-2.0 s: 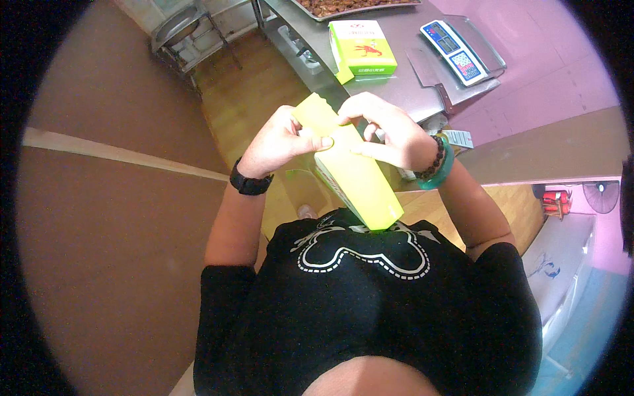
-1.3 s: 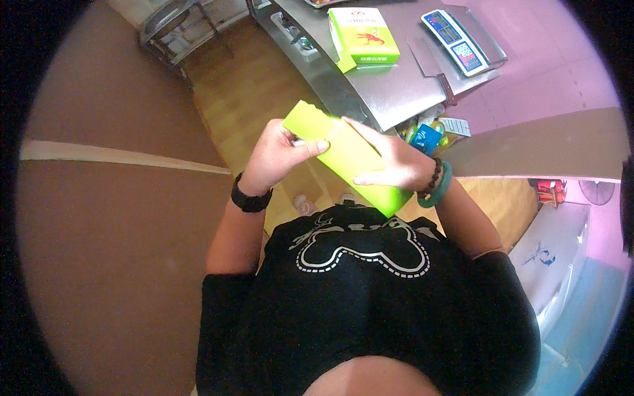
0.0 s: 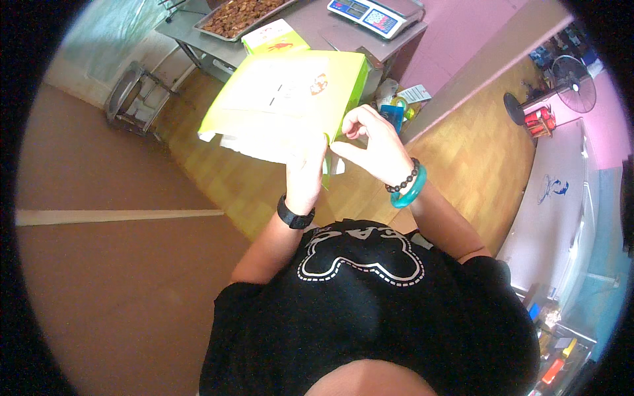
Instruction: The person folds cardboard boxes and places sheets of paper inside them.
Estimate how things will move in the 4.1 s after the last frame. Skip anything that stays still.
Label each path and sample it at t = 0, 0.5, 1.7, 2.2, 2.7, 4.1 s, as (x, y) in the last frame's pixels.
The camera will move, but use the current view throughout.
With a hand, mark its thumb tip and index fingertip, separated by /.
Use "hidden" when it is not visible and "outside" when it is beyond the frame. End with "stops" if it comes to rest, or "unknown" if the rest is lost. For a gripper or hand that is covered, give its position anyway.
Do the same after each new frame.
green and white crayfish cardboard box: (285, 104) (310, 113) (319, 129) (326, 136) (313, 131) (343, 143)
left hand: (322, 139)/(326, 138) (351, 154)/(355, 145) (362, 172)/(363, 162) (359, 166)/(357, 154) (358, 168)/(357, 158) (344, 170)/(343, 157)
right hand: (338, 146)/(349, 132) (369, 152)/(374, 155) (361, 172)/(379, 179) (367, 173)/(380, 180) (369, 170)/(375, 179) (396, 152)/(389, 167)

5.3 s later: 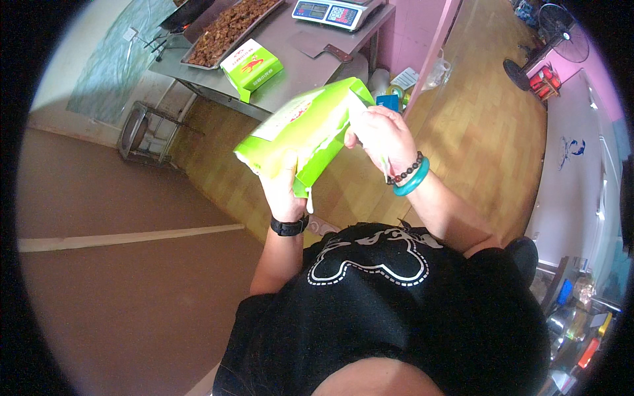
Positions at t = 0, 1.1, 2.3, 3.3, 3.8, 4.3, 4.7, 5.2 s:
green and white crayfish cardboard box: (307, 131) (321, 135) (322, 97) (330, 48) (311, 48) (301, 53) (313, 48) (300, 39)
green and white crayfish cardboard box: (252, 67) (252, 67) (252, 67) (225, 82) (192, 81) (209, 66) (262, 74) (256, 69)
left hand: (295, 155)/(287, 140) (259, 152)/(262, 136) (269, 53)/(309, 55) (212, 94)/(207, 93) (178, 108)/(172, 106) (195, 91)/(189, 88) (247, 90)/(240, 89) (233, 85)/(230, 81)
right hand: (367, 114)/(355, 119) (382, 94)/(369, 95) (380, 90)/(377, 89) (366, 53)/(357, 59) (334, 61)/(348, 66) (293, 86)/(298, 64) (298, 67)/(306, 54) (272, 52)/(281, 54)

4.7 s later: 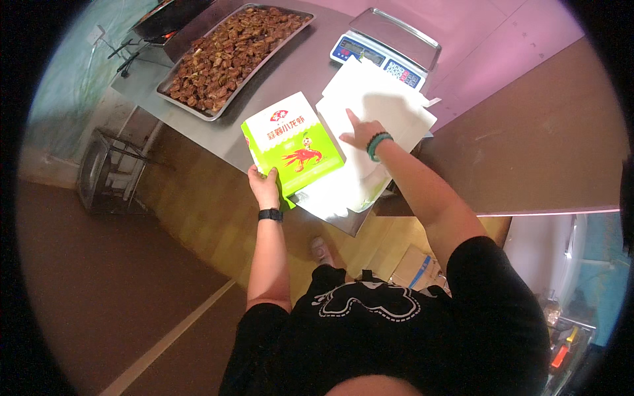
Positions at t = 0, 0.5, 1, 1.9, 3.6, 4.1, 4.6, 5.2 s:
green and white crayfish cardboard box: (371, 124) (358, 139) stops
green and white crayfish cardboard box: (293, 145) (297, 145) (341, 174) (470, 295) (462, 335) (460, 344) (454, 347) (455, 352)
left hand: (274, 169)/(262, 163) (268, 174)/(259, 162) (305, 204)/(295, 185) (477, 327)/(485, 284) (485, 329)/(497, 299) (487, 345)/(489, 309) (480, 347)/(483, 313) (481, 347)/(485, 320)
right hand: (345, 145)/(352, 123) (331, 131)/(331, 126) (386, 231)/(407, 176) (477, 322)/(486, 283) (481, 350)/(506, 320) (489, 345)/(503, 330) (491, 341)/(499, 330) (492, 344)/(499, 337)

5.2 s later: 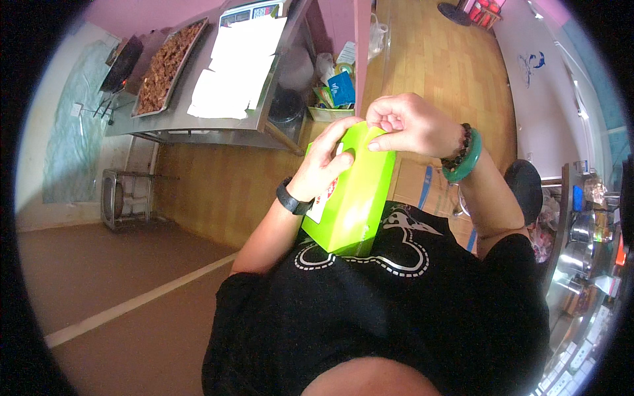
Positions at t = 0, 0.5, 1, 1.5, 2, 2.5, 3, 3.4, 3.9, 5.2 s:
green and white crayfish cardboard box: (352, 191) (365, 199) (375, 204) (384, 193) (382, 192) (384, 166) (380, 164) (375, 172) (373, 174) (375, 184)
left hand: (353, 155)/(360, 125) (378, 153)/(387, 140) (395, 158)/(405, 156) (406, 151)/(416, 150) (407, 153)/(413, 154) (361, 158)/(384, 139) (350, 170)/(369, 135) (355, 169)/(363, 146) (358, 185)/(365, 170) (365, 184)/(377, 172)
right hand: (375, 147)/(387, 134) (397, 159)/(405, 148) (424, 176)/(428, 168) (420, 164)/(425, 151) (427, 170)/(429, 162) (427, 161)/(429, 152) (422, 160)/(425, 152) (412, 168)/(419, 156) (414, 199)/(420, 191) (403, 197)/(407, 187)

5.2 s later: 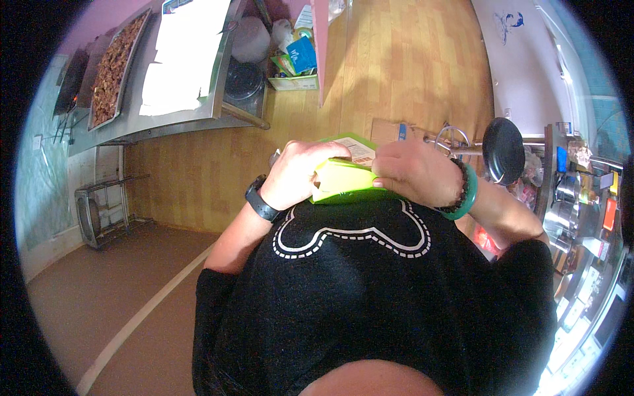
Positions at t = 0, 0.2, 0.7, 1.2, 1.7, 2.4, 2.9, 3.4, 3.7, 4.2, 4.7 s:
green and white crayfish cardboard box: (347, 172) (355, 171) (329, 111) (346, 124) (327, 139) (325, 142) (324, 142) (322, 139) (320, 135) (318, 137) (316, 140)
left hand: (336, 172)/(348, 158) (337, 165)/(345, 150) (338, 138)/(345, 119) (344, 110)/(340, 56) (340, 116)/(332, 80) (333, 120)/(326, 86) (324, 115)/(324, 94) (325, 114)/(325, 94) (322, 112)/(324, 96) (317, 109)/(324, 99) (312, 112)/(316, 101)
right hand: (381, 185)/(385, 173) (386, 170)/(394, 161) (395, 113)/(376, 124) (375, 119)/(370, 69) (358, 100)/(363, 93) (364, 102)/(377, 124) (355, 97)/(370, 119) (353, 113)/(371, 129) (355, 107)/(371, 128) (353, 102)/(366, 123) (341, 113)/(362, 133)

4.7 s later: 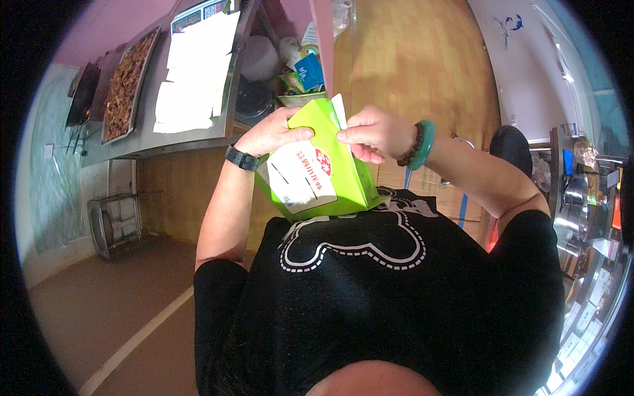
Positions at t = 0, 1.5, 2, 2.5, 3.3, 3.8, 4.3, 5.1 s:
green and white crayfish cardboard box: (319, 161) (311, 168) (313, 169) (313, 173) (314, 163) (309, 159) (325, 145) (318, 100)
left hand: (315, 135)/(319, 123) (302, 138)/(315, 127) (306, 138)/(318, 128) (318, 141)/(325, 135) (314, 132)/(325, 125) (297, 128)/(307, 124) (309, 119)/(307, 86) (266, 86)/(263, 76)
right hand: (340, 136)/(361, 154) (335, 127)/(339, 150) (341, 148)/(334, 132) (370, 170)/(370, 163) (383, 188)/(376, 180) (451, 140)/(438, 132) (373, 148)/(359, 146) (399, 84)/(388, 86)

